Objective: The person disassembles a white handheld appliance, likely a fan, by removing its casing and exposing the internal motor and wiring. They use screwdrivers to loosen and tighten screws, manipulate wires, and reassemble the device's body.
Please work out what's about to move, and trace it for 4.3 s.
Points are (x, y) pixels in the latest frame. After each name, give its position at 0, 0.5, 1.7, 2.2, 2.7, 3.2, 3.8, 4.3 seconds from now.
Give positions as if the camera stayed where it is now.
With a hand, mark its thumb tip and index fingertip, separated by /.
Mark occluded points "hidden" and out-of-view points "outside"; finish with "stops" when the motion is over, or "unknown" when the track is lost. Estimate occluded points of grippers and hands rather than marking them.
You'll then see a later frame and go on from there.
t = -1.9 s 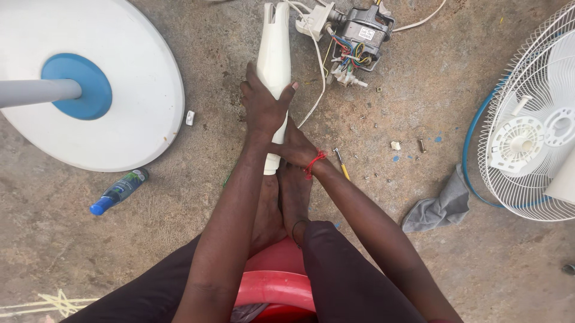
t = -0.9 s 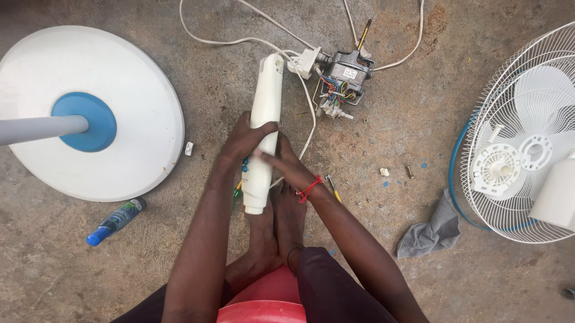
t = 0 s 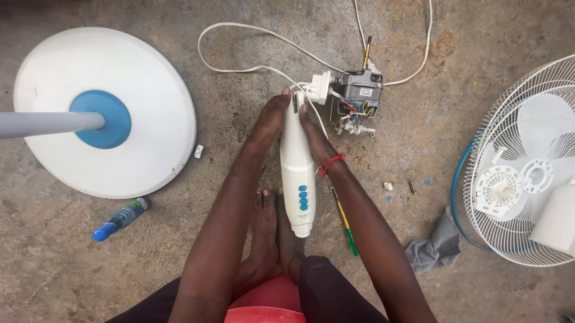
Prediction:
white plastic fan control housing: (297, 163) (320, 169) (275, 181) (266, 172) (254, 134) (248, 126) (240, 140) (236, 142)
white power cord: (256, 68) (256, 68) (256, 68) (256, 68) (256, 68) (301, 155) (192, 55) (210, 77)
left hand: (287, 91)/(292, 97) (296, 106)/(308, 108) (303, 119)/(284, 110) (286, 111)/(268, 110) (262, 153)/(237, 127) (252, 149)/(230, 116) (238, 146)/(231, 128) (205, 125)/(213, 122)
right hand: (303, 108)/(284, 124) (315, 105)/(308, 112) (264, 165)/(302, 125) (262, 193)/(272, 164) (247, 176)/(267, 137) (304, 171)/(304, 167) (203, 111)/(181, 78) (200, 100)/(194, 40)

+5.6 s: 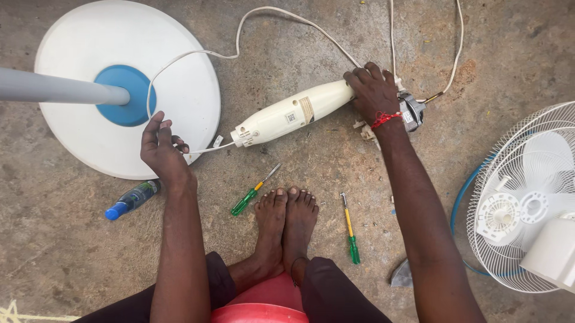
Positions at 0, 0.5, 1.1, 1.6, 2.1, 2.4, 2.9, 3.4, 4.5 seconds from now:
white power cord: (184, 55) (187, 42) stops
left hand: (168, 125)/(162, 114) (226, 119)/(214, 101) (275, 137)/(274, 98) (328, 184)/(336, 178) (330, 196)/(336, 193) (327, 164)/(328, 157) (319, 157)/(320, 140) (376, 181)/(385, 174) (346, 154)/(347, 150)
right hand: (355, 94)/(347, 76) (348, 104)/(349, 82) (332, 112)/(330, 84) (386, 203)/(386, 199) (366, 210)/(366, 205) (348, 180)/(350, 175) (345, 170)/(351, 158) (403, 185)/(405, 178) (372, 224)/(373, 219)

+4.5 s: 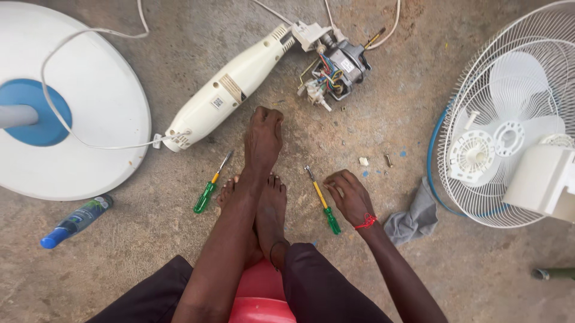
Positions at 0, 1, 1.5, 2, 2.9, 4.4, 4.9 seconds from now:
white plastic fan control housing: (229, 90) (206, 42) (218, 38) (229, 34) (215, 83) stops
metal fan motor with colored wires: (342, 69) (341, 52) (374, 72) (381, 80) (374, 84) (369, 91) (369, 91)
left hand: (280, 121)/(281, 117) (223, 75)/(204, 14) unknown
right hand: (328, 188)/(327, 183) (332, 88)/(318, 64) (368, 101)/(377, 75) (389, 105)/(377, 91) (376, 113)/(357, 110) (273, 156)/(274, 146) (306, 133)/(306, 127)

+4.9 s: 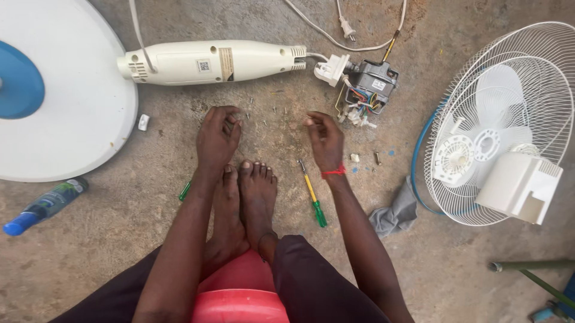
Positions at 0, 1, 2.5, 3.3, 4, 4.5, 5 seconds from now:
long yellow-shaft screwdriver with green handle: (312, 192) (312, 192) (313, 191) (247, 141) (257, 147) stops
left hand: (239, 124)/(236, 112) (242, 121)/(240, 118) (267, 163)/(265, 149) (241, 160)/(232, 165) (249, 160)/(238, 165) stops
right hand: (309, 122)/(309, 116) (361, 194)/(367, 192) (312, 188)/(311, 179) (379, 179)/(381, 175) (349, 179)/(350, 176) (313, 161)/(317, 160) (326, 167)/(324, 168)

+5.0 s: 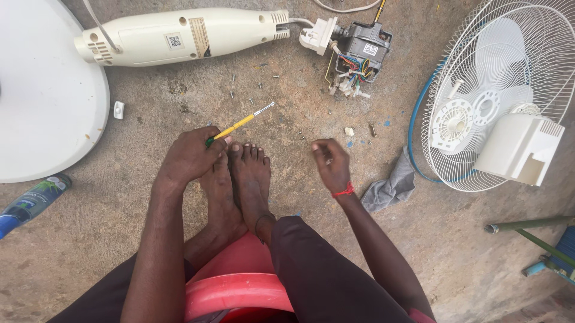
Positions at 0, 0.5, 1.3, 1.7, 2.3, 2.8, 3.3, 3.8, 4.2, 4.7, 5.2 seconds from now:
long yellow-shaft screwdriver with green handle: (235, 127) (223, 116) (231, 113) (225, 115) (226, 115) (234, 120) (238, 127) (244, 130) (256, 125) (266, 121) (285, 87)
small metal screw: hidden hidden (277, 81) (273, 87) (267, 95) (272, 90) (276, 104) (279, 109) (291, 99) (282, 70) (260, 39)
left hand: (229, 140)/(219, 147) (217, 128)/(211, 134) (218, 127)/(215, 133) (214, 127)/(210, 132) (215, 129)/(211, 133) (222, 135)/(218, 142) (220, 140)/(220, 144) (228, 144)/(227, 144) (241, 140)/(242, 145) (257, 129)/(267, 140) (286, 89)/(300, 99)
right hand: (313, 144)/(310, 145) (284, 100)/(285, 91) (284, 85)/(278, 75) (263, 87)/(271, 77) (270, 97)/(273, 90) (272, 98)/(276, 87) (276, 109)/(275, 100) (277, 115)/(275, 108) (294, 98)/(285, 93) (287, 68)/(271, 66) (268, 44)/(252, 51)

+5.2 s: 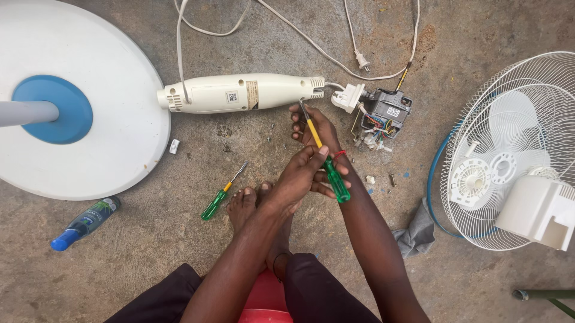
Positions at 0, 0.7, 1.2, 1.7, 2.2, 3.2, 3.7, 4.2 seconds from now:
white plastic fan control housing: (244, 93) (244, 93) (244, 93) (244, 93) (244, 93) (248, 107) stops
long yellow-shaft screwdriver with green handle: (319, 144) (338, 119) (340, 107) (332, 102) (330, 92) (331, 100) (317, 108) (321, 106)
small metal screw: (300, 101) (309, 86) hidden hidden hidden hidden hidden hidden
left hand: (322, 148)/(333, 157) (342, 120)/(360, 132) (339, 107)/(357, 113) (330, 100)/(349, 104) (322, 104)/(313, 93) (271, 108)/(281, 77) stops
right hand: (307, 106)/(292, 110) (358, 121)/(318, 97) (351, 94)/(325, 93) (401, 111)/(385, 99) (359, 116)/(344, 105) (344, 117)/(361, 109) (324, 134)/(337, 112) (332, 129)/(341, 115)

